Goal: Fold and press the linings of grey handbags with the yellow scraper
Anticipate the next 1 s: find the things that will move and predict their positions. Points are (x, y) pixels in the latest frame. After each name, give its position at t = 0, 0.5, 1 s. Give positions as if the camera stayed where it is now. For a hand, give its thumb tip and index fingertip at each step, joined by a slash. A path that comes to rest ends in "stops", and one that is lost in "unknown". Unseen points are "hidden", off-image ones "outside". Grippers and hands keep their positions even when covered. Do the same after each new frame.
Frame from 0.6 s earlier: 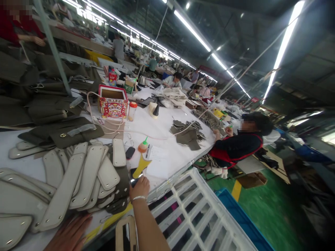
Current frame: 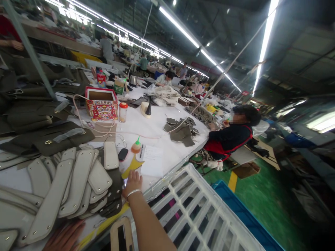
right hand: (122, 191)/(130, 172) (134, 180)/(135, 165) (142, 177)/(139, 169)

